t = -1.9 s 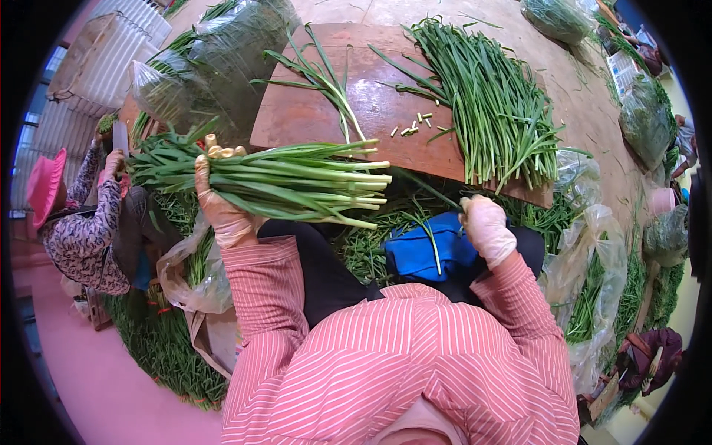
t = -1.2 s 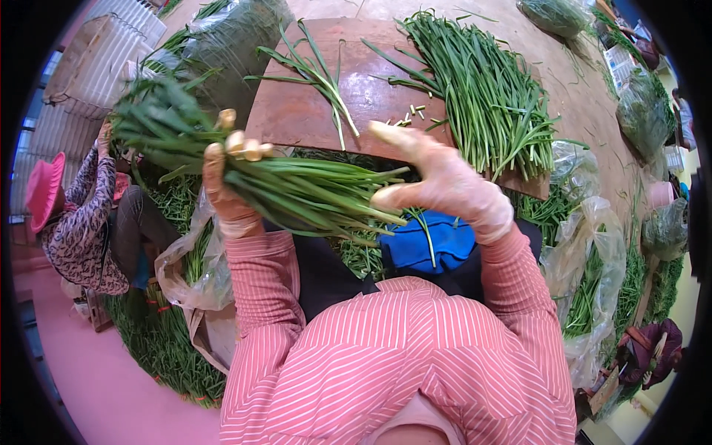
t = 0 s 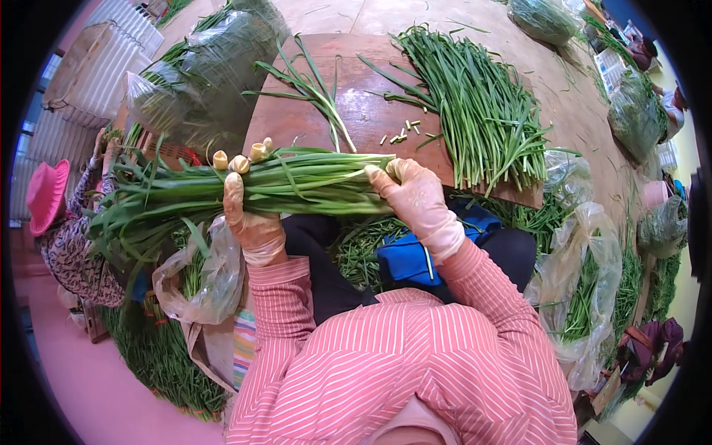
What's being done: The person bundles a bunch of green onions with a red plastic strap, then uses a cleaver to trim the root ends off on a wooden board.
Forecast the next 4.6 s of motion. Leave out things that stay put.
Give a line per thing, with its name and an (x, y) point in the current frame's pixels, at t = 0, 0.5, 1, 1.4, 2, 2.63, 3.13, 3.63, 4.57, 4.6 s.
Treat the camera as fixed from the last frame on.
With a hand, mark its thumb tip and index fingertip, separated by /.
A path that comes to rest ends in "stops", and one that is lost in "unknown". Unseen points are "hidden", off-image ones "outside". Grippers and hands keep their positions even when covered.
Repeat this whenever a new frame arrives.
bunch of green onions: (250, 187) (239, 210) (237, 214) (247, 205) (245, 181) (257, 178) (265, 173) (261, 157) (405, 120) (405, 121)
left hand: (229, 181)/(219, 160) (195, 211)/(186, 189) (186, 217)/(178, 190) (207, 206)/(203, 175) (199, 180)/(202, 160) (216, 167)/(224, 154) (235, 157)/(237, 144) (256, 137)/(258, 127) (392, 159)/(403, 173) (393, 159)/(406, 174)
right hand: (370, 175)/(387, 185) (397, 179)/(408, 144) (381, 188)/(374, 181) (354, 196)/(342, 193) (397, 137)/(399, 115) (347, 181)/(362, 173) (370, 186)/(365, 169) (359, 219)/(357, 137) (416, 178)/(383, 192) (417, 178)/(383, 192)

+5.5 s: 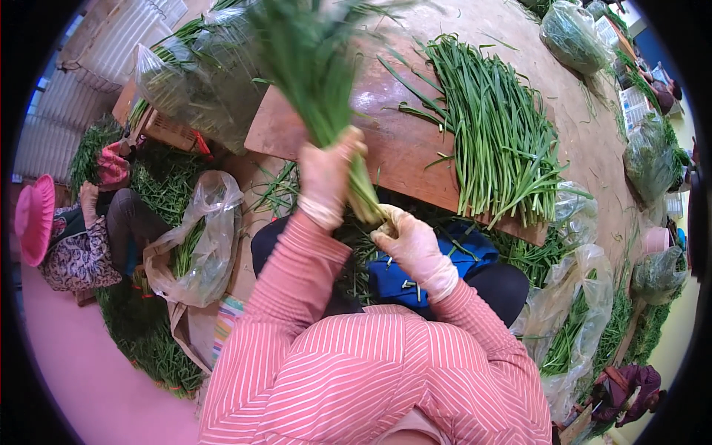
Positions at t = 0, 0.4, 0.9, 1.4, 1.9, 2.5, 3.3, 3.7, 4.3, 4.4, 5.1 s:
bunch of green onions: (323, 100) (316, 98) (348, 83) stops
bunch of green onions: hidden hidden hidden hidden hidden hidden hidden hidden (474, 136) (469, 135) (420, 123)
single green onion stalk: hidden hidden hidden (527, 194) (375, 129) (328, 91) hidden hidden hidden hidden hidden
left hand: (358, 133)/(356, 140) (327, 118)/(312, 114) (347, 119)/(306, 87) (434, 168)/(432, 164) (391, 134)/(399, 125) (330, 89)/(344, 82) (368, 238)/(377, 225) (462, 190)/(467, 199) (418, 151)/(425, 157) (433, 163)/(433, 170) (427, 169)/(434, 171)
right hand: (376, 227)/(387, 203) (354, 154)/(362, 147) (386, 178)/(389, 176) (477, 225)/(479, 239) (405, 247)/(418, 254) (424, 232)/(428, 234) (491, 194)/(502, 204) (438, 224)/(440, 218) (463, 188)/(496, 197) (452, 188)/(491, 189) (428, 198)/(443, 180)

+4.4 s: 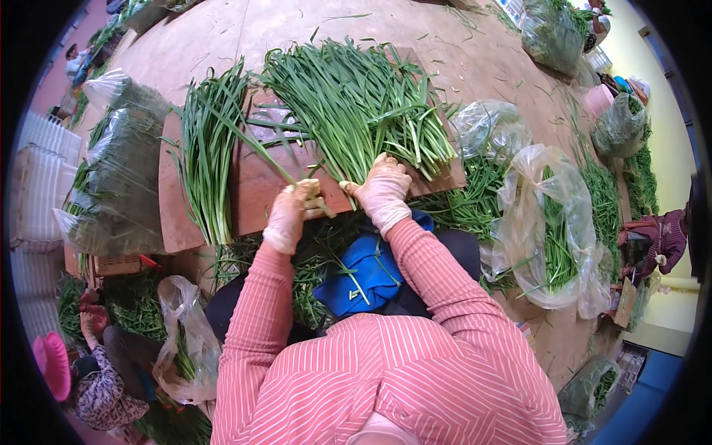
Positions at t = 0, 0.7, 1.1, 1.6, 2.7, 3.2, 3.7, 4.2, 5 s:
bunch of green onions: (334, 128) (277, 151) (267, 176) (256, 185) (362, 133) (426, 118) (402, 130) (428, 110) (410, 120)
left hand: (307, 178)/(316, 182) (306, 187)/(315, 183) (291, 216)/(304, 210) (281, 256)/(313, 219) (233, 184)/(251, 164) (288, 248)/(277, 236) (315, 195)/(311, 180) (307, 228)/(301, 223) (273, 244)/(266, 240)
right hand: (347, 185)/(385, 162) (317, 213)/(322, 189) (332, 177)/(352, 176) (356, 179)/(374, 163) (379, 80)/(355, 84) (488, 67)/(455, 51) (447, 68)/(406, 54) (493, 55)/(451, 27) (475, 64)/(438, 39)

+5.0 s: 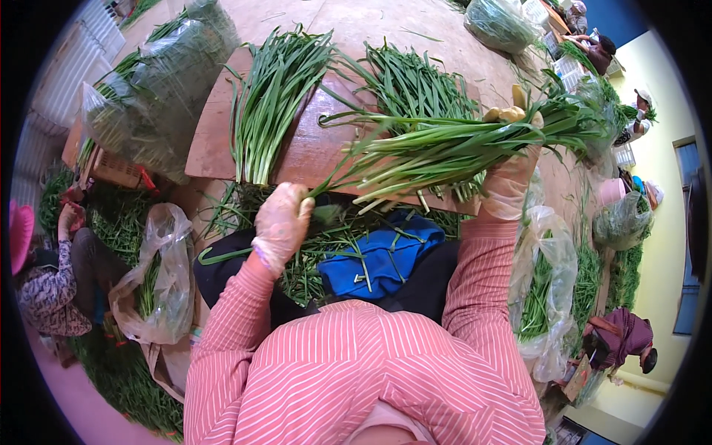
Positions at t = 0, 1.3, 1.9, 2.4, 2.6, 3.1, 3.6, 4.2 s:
bunch of green onions: (473, 142) (473, 146) (477, 159) (389, 62) (250, 79) (200, 176) (201, 186) (216, 178)
left hand: (310, 202)/(304, 195) (326, 178)/(318, 179) (309, 176)/(303, 175) (391, 113)/(390, 83) (308, 94)/(326, 76) (151, 170)/(148, 137) (152, 179)/(146, 151) (181, 163)/(184, 144)
right hand: (540, 121)/(520, 93) (541, 123)/(518, 95) (544, 127)/(520, 98) (363, 90)/(365, 65) (295, 134)/(315, 51) (387, 190)/(393, 167) (398, 180)/(397, 171) (317, 189)/(309, 176)

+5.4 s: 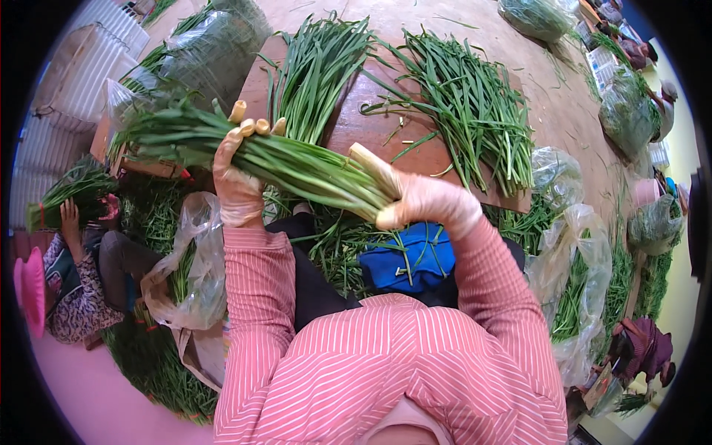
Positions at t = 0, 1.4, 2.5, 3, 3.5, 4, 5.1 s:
bunch of green onions: (261, 156) (381, 142) (385, 143) (386, 139) (387, 139) (385, 135) (395, 141)
left hand: (233, 137)/(241, 117) (392, 202)/(404, 207) (395, 196)/(407, 197) (397, 195)/(409, 200) (402, 206)/(411, 198) (386, 189)/(399, 191) (386, 180)/(416, 190)
right hand: (377, 226)/(357, 150) (413, 183)/(421, 204) (414, 181)/(417, 194) (480, 187)/(485, 188) (391, 191)/(403, 199) (397, 252)/(408, 252) (382, 216)/(382, 225)

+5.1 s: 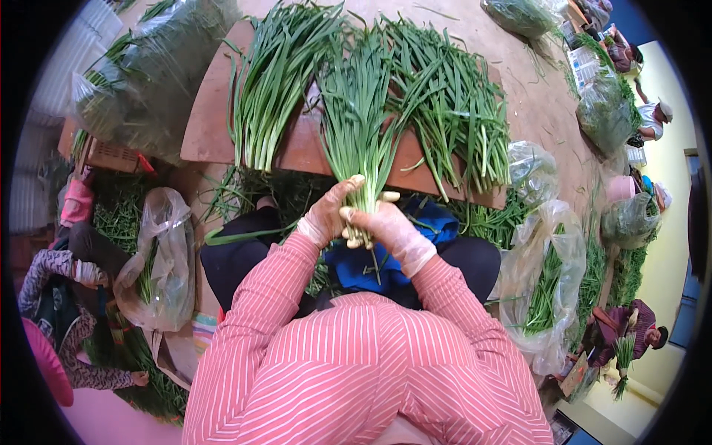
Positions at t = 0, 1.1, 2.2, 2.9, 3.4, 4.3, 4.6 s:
bunch of green onions: (363, 133) (356, 139) (359, 109) (220, 69) (245, 93) (266, 75) (266, 75)
a few green onion stalks: hidden hidden hidden hidden hidden (397, 134) (374, 146)
left hand: (352, 176)/(384, 185) (375, 174)/(385, 178) (370, 111)/(367, 118) (240, 71)/(224, 66) (244, 90)/(221, 79) (320, 127)/(313, 127) (359, 182)/(372, 187)
right hand: (347, 214)/(347, 222) (356, 253)/(360, 251) (340, 170)/(335, 173) (357, 211)/(357, 207) (319, 151)/(335, 127) (384, 199)/(393, 202) (365, 205)/(354, 216)

